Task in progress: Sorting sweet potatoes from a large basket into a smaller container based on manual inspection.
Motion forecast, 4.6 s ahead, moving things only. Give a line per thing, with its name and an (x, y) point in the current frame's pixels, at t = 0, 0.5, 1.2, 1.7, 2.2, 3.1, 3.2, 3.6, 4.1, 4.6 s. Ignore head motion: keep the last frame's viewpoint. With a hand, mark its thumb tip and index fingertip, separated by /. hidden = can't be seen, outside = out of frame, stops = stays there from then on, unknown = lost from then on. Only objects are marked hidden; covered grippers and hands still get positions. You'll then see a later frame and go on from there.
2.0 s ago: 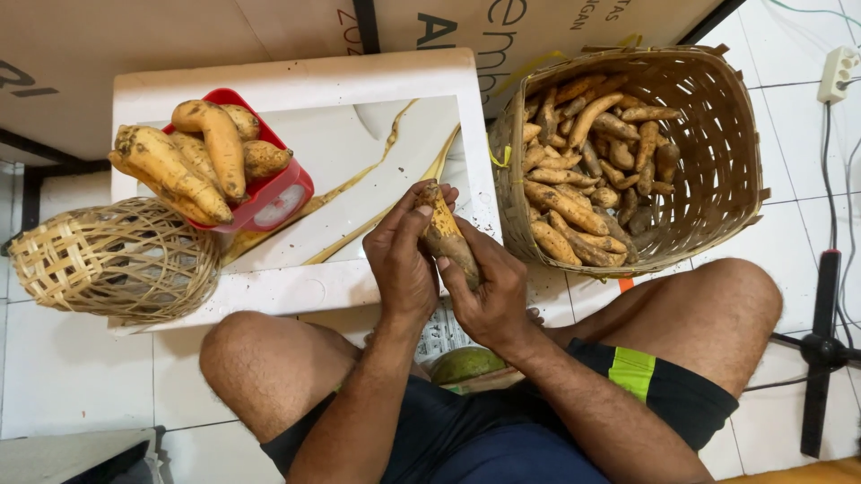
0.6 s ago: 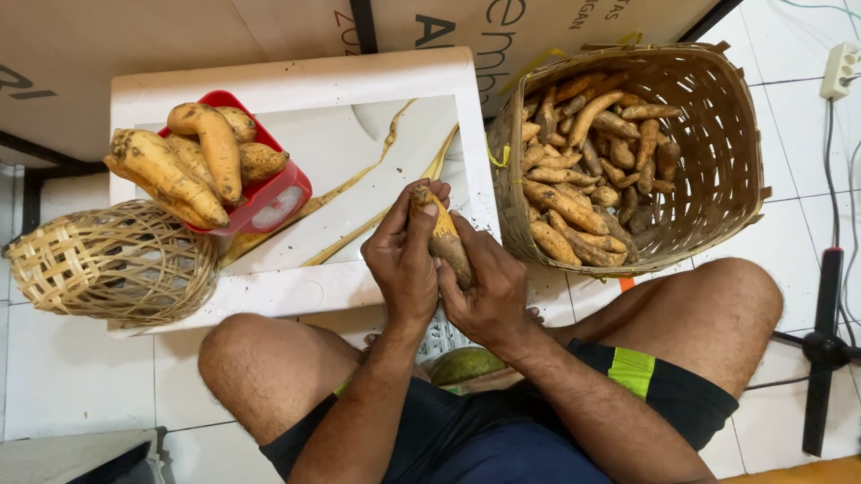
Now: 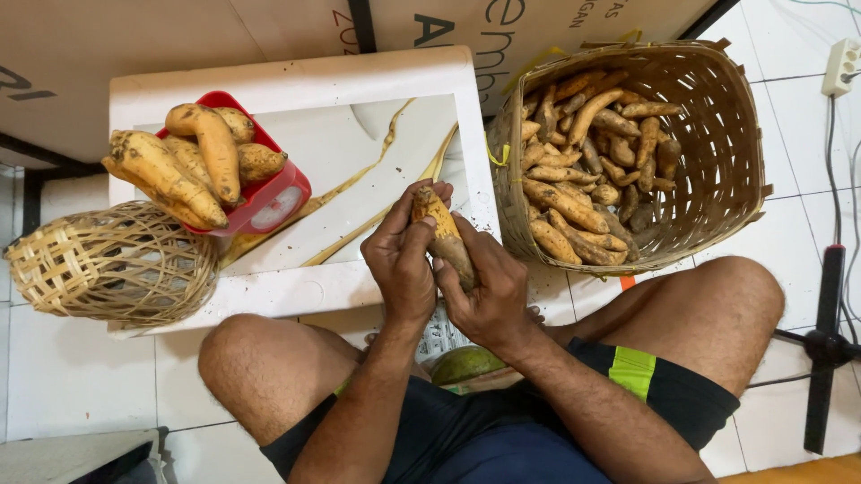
soil-crusted orange sweet potato: (444, 235) (445, 236) (441, 236) (441, 239) (465, 294) (468, 258) (473, 252) (479, 246) (476, 245) (449, 230)
left hand: (432, 219)/(425, 182) (428, 212)/(423, 181) (396, 200)/(419, 183) (423, 197)/(420, 181) (421, 266)/(437, 207) (383, 224)/(403, 171) (391, 220)/(412, 195) (477, 238)/(465, 186) (460, 219)/(465, 189) (435, 205)/(426, 189)
right hand: (438, 257)/(446, 217) (440, 256)/(448, 219) (439, 258)/(447, 220) (450, 263)/(445, 234) (491, 273)/(464, 304) (497, 248)/(468, 260) (505, 242)/(472, 259) (505, 222)/(473, 258) (494, 232)/(471, 233) (469, 236)/(464, 236)

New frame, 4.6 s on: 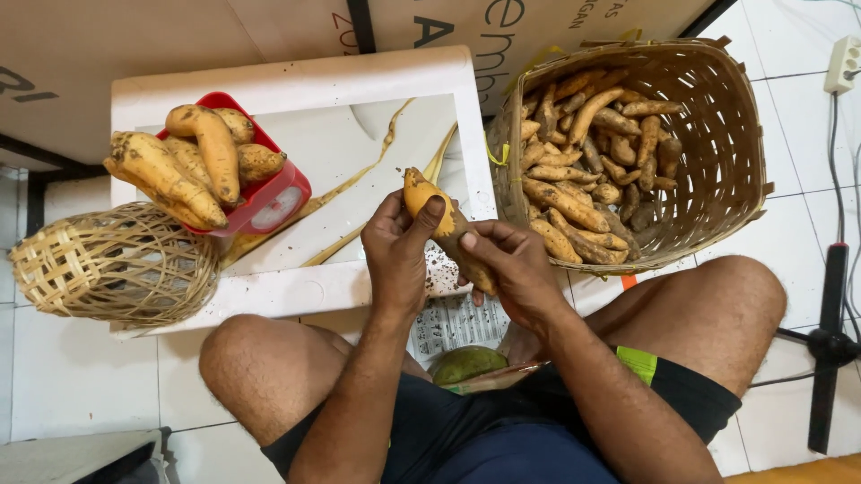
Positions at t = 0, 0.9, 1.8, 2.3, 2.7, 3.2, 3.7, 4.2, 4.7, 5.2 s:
soil-crusted orange sweet potato: (448, 229) (478, 217) (438, 219) (432, 216) (427, 206) (433, 212) (430, 224) (445, 220) (458, 217) (455, 217)
left hand: (433, 204)/(425, 188) (453, 217)/(465, 184) (430, 221)/(442, 209) (425, 217)/(439, 205) (420, 207)/(433, 193) (419, 208)/(433, 198) (421, 218)/(433, 206) (438, 217)/(452, 200) (461, 216)/(466, 192) (458, 218)/(467, 195)
right hand: (468, 235)/(463, 234) (516, 210)/(476, 243) (462, 238)/(455, 214) (454, 234)/(448, 212) (449, 224)/(440, 207) (451, 230)/(445, 211) (445, 245)/(445, 222) (460, 242)/(462, 217) (473, 243)/(472, 216) (469, 243)/(471, 214)

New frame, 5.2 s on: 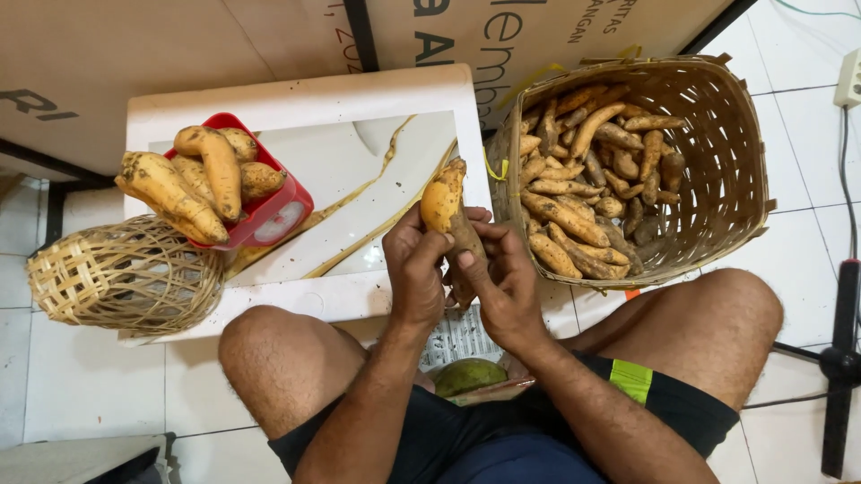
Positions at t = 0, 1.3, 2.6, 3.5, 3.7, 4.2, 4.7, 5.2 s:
soil-crusted orange sweet potato: (455, 230) (464, 229) (482, 234) (480, 235) (478, 235) (478, 237) (483, 241) (486, 239)
left hand: (456, 232)/(466, 208) (460, 229)/(466, 200) (473, 224)/(460, 186) (471, 222)/(462, 185) (465, 223)/(456, 187) (467, 226)/(457, 186) (476, 231)/(465, 188) (480, 235)/(473, 190)
right hand: (469, 254)/(471, 226) (478, 256)/(479, 227) (496, 251)/(489, 224) (501, 250)/(488, 227) (499, 254)/(486, 226) (497, 257)/(483, 229) (501, 253)/(482, 228) (504, 242)/(489, 225)

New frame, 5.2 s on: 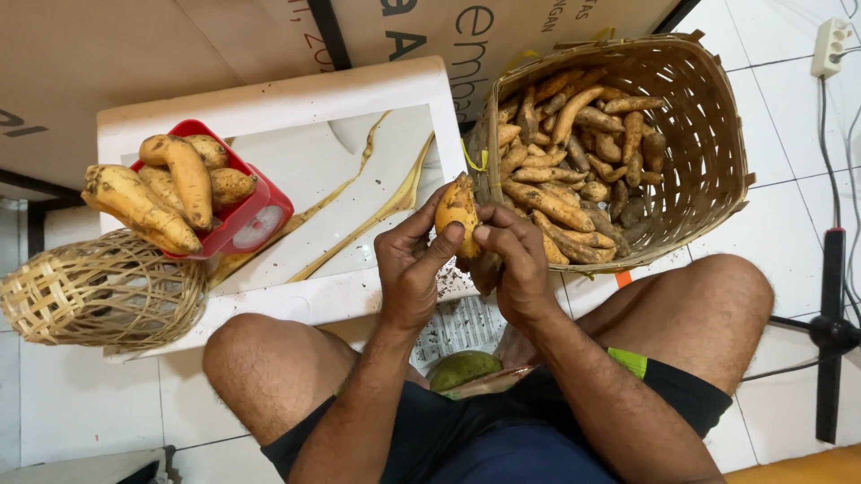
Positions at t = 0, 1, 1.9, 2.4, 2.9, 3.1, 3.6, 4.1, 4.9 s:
left hand: (459, 230)/(451, 186) (457, 230)/(451, 186) (434, 225)/(434, 185) (439, 221)/(431, 184) (443, 218)/(434, 181) (443, 220)/(434, 184) (439, 218)/(437, 180) (438, 224)/(438, 184) (446, 224)/(443, 185)
right hand: (486, 236)/(471, 219) (483, 240)/(464, 219) (472, 258)/(461, 226) (470, 240)/(451, 219) (473, 253)/(457, 222) (474, 243)/(457, 220) (467, 255)/(456, 233) (476, 244)/(463, 223) (475, 244)/(464, 229)

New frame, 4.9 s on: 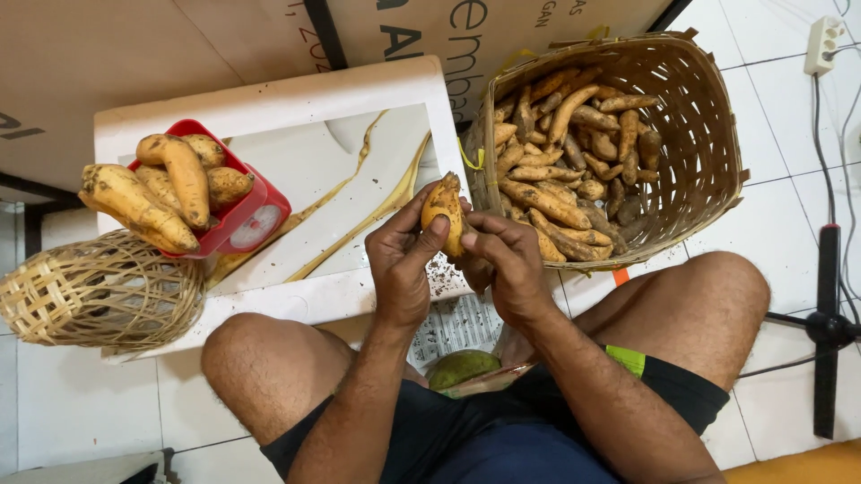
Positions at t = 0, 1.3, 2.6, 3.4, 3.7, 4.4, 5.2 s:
left hand: (442, 221)/(439, 182) (447, 225)/(456, 190) (449, 222)/(457, 194) (442, 221)/(450, 193) (443, 222)/(451, 195) (449, 224)/(454, 196) (452, 228)/(464, 201)

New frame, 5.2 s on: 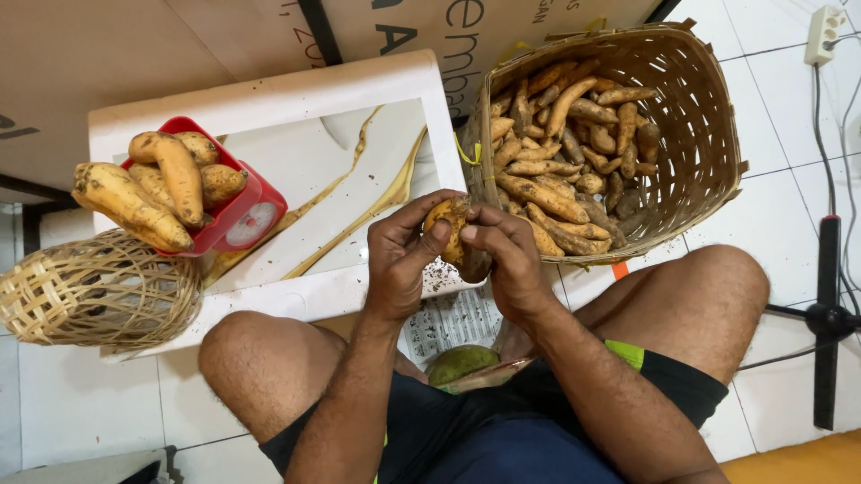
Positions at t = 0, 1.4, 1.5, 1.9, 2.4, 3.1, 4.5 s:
soil-crusted orange sweet potato: (459, 237) (443, 230) (444, 231) (447, 232) (450, 233) stops
left hand: (447, 225)/(460, 198) (413, 209)/(434, 181) (416, 211)/(436, 183) (426, 215)/(444, 185) (434, 216)/(449, 187) (436, 218)/(452, 187) (442, 218)/(457, 190)
right hand: (470, 234)/(463, 220) (458, 247)/(442, 214) (460, 246)/(446, 220) (460, 239)/(451, 223) (466, 240)/(459, 225) stops

